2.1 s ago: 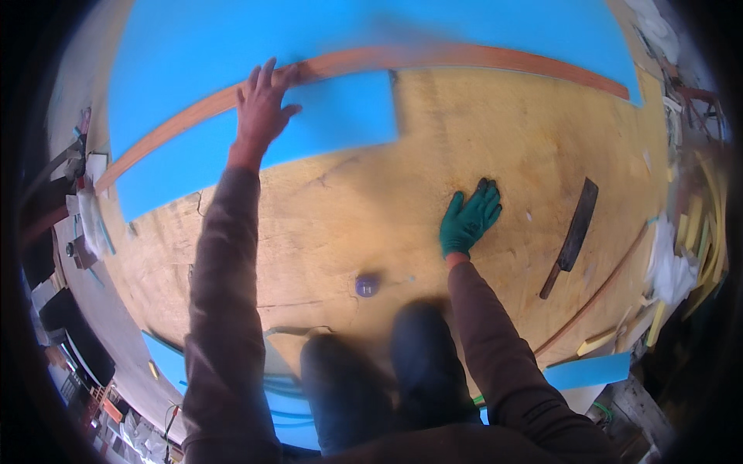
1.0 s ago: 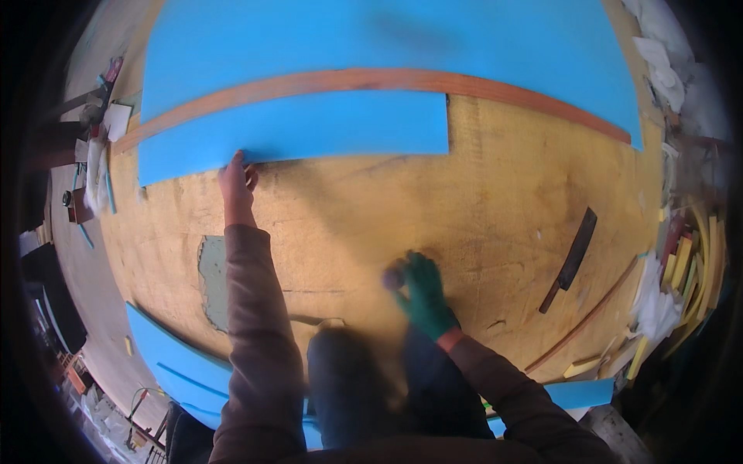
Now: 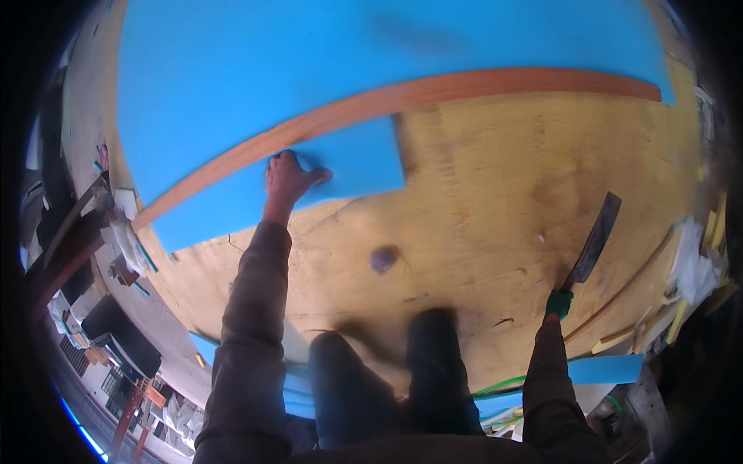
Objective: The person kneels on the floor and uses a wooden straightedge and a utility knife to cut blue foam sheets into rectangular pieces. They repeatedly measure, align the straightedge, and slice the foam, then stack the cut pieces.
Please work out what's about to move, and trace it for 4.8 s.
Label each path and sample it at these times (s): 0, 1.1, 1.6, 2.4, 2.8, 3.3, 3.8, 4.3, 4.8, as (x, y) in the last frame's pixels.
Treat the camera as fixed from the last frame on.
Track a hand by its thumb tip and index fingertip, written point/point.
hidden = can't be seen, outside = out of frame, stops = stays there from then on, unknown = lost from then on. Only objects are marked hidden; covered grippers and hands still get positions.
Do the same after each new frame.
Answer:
long wooden straightedge: (354, 109) (354, 109) (354, 109) (354, 109) (354, 109) (354, 109) (354, 109) (275, 131) (291, 120)
small blue tape measure: (383, 260) (383, 260) (345, 221) (269, 219) (275, 254) (267, 294) (265, 298) (241, 293) (235, 283)
large knife with wooden handle: (593, 246) outside stops
left hand: (327, 176)/(290, 158) (344, 173)/(310, 157) (310, 199)/(314, 191) (273, 229)/(263, 211) (278, 267)/(276, 246) (267, 300)/(261, 289) (265, 306)/(259, 291) (239, 290)/(247, 290) (230, 279)/(238, 281)
right hand: (556, 288)/(566, 293) (407, 205)/(428, 176) (340, 240)/(354, 208) (269, 226)/(269, 212) (269, 248)/(282, 248) (262, 290)/(272, 284) (264, 290)/(272, 287) (291, 130)/(292, 103) (406, 111)/(400, 77)

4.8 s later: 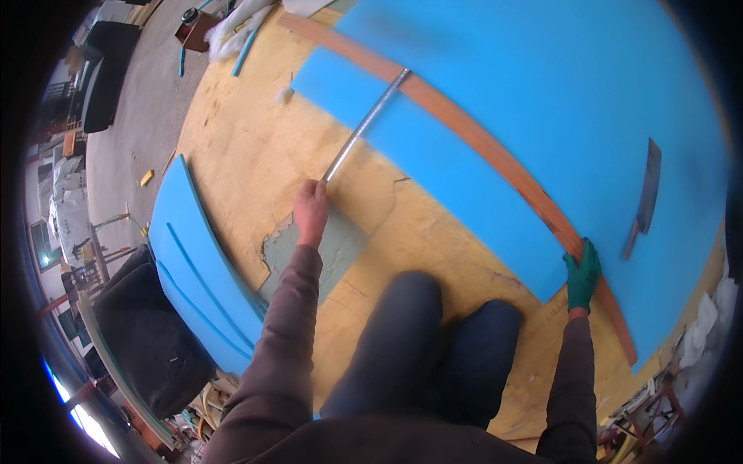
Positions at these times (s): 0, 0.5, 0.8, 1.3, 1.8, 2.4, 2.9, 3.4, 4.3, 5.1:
long wooden straightedge: (482, 142) (493, 136) (498, 126) (502, 123) (505, 126) (517, 150) (525, 154) (521, 148) (517, 148) (506, 138)
small blue tape measure: (319, 189) (322, 181) (327, 174) (331, 166) (332, 167) (335, 175) (475, 271) (476, 274) (475, 276) (400, 212)
left hand: (323, 181)/(321, 189) (326, 175)/(324, 181) (331, 167)/(328, 174) (334, 160)/(329, 167) (335, 161)/(332, 167) (336, 169)/(337, 176) (471, 267)/(466, 275) (471, 267)/(465, 276) (470, 271)/(464, 278) (392, 207)/(394, 213)
right hand: (567, 256)/(585, 240) (577, 249)/(594, 233) (583, 235)/(599, 220) (585, 235)/(601, 221) (586, 236)/(601, 221) (582, 243)/(605, 228) (590, 240)/(606, 228) (590, 238)/(605, 227) (589, 242)/(605, 230) (592, 246)/(605, 235)

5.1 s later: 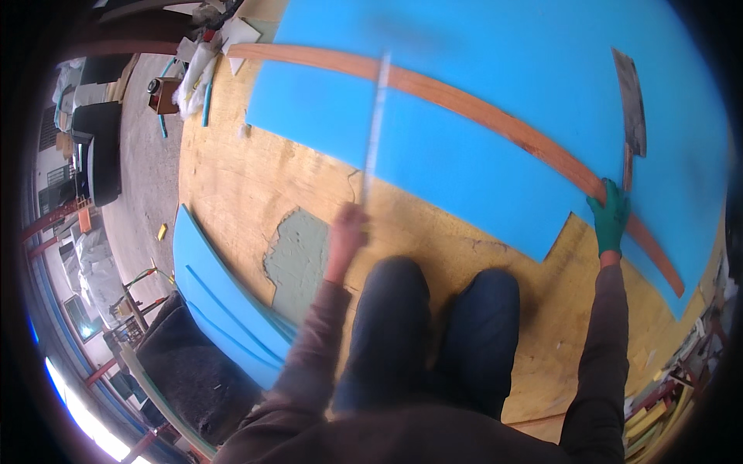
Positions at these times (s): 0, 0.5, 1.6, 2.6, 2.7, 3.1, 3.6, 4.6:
long wooden straightedge: (474, 109) (466, 103) (459, 101) (430, 109) stops
small blue tape measure: (361, 217) (303, 191) (302, 217) (296, 244) stops
large knife with wooden handle: (633, 118) (633, 118) (633, 118) (649, 59) (599, 20) (351, 45) (324, 50) (367, 68)
left hand: (362, 212)/(366, 217) (305, 177)/(306, 185) (293, 199)/(297, 206) (396, 102)/(344, 77) (398, 101)/(343, 77) (407, 99)/(355, 78) (409, 97)/(359, 80) (402, 102)/(348, 76)
right hand: (592, 197)/(604, 181) (596, 200)/(608, 183) (610, 187)/(623, 178) (658, 135)/(647, 127) (614, 91)/(604, 89) (382, 53)/(386, 45) (350, 57)/(357, 47) (429, 87)/(425, 75)

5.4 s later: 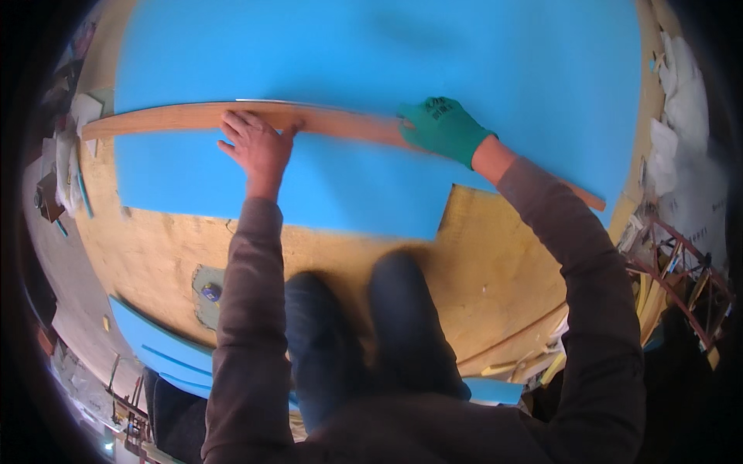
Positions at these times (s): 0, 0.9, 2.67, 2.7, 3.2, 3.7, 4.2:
large knife with wooden handle: (337, 109) (506, 156) (458, 191) (458, 191) (461, 184) (451, 200) (444, 214)
left hand: (296, 123)/(237, 112) (288, 126)/(229, 114) (421, 198)/(440, 179) (422, 197)/(442, 177) (421, 194)/(451, 154) (421, 193)/(450, 153) (419, 193)/(443, 153)
right hand: (406, 134)/(405, 120) (556, 183)/(554, 177) (435, 237)/(435, 231) (435, 237)/(435, 231) (439, 227)/(439, 220) (430, 242)/(432, 235) (425, 263)/(427, 257)

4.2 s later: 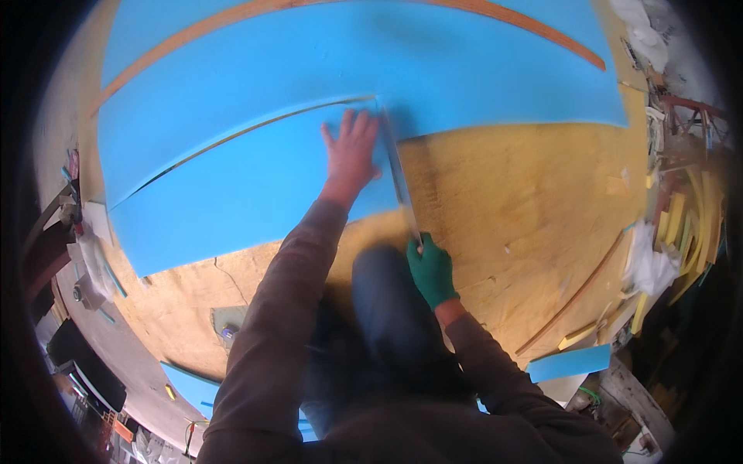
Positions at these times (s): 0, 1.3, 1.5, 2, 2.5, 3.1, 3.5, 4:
small blue tape measure: (229, 333) (229, 333) (229, 333) (229, 333) (229, 333) (266, 327) (457, 366) (499, 322)
large knife with wooden handle: (398, 180) (544, 229) stops
rectangular blue foam piece: (250, 188) (236, 225) (227, 224) (239, 263) (253, 244) (297, 235) (269, 244) (325, 221)
left hand: (374, 172)/(374, 122) (306, 241)/(278, 243) (296, 231)/(280, 241) (308, 261)/(304, 263) (303, 245)/(295, 248) (266, 333)/(255, 331) (306, 327)/(305, 324) (318, 415)/(325, 411)
right hand: (412, 242)/(415, 236) (284, 84)/(289, 58) (292, 80)/(298, 56) (293, 76)/(296, 50) (284, 144)/(283, 116) (287, 200)/(283, 155) (287, 217)/(290, 183) (412, 204)/(418, 175)

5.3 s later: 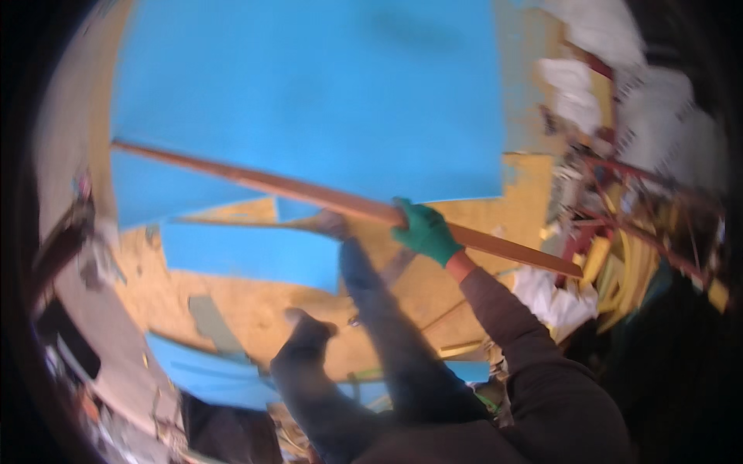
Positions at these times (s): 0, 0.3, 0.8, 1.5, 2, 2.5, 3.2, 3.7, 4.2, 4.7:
long wooden straightedge: (354, 205) (501, 284) (613, 296) (698, 222) (672, 245) (593, 222) stops
large blue foam sheet: (319, 87) (319, 87) (319, 87) (319, 87) (319, 87) (319, 87) (374, 137) outside hidden (136, 32)
left hand: (307, 408)/(308, 409) (302, 377)/(300, 374) (561, 336)/(590, 324) (666, 279)/(680, 267) (541, 305)/(525, 294) (491, 311)/(487, 310) (485, 323)/(485, 323) (501, 277)/(485, 268) (232, 147)/(151, 154) (115, 353)/(130, 352)
right hand: (395, 231)/(397, 201) (527, 317)/(533, 292) (625, 385)/(641, 373) (698, 277)/(698, 261) (690, 242)/(686, 232) (658, 254)/(656, 250) (488, 178)/(481, 180) (572, 95)/(562, 79) unknown

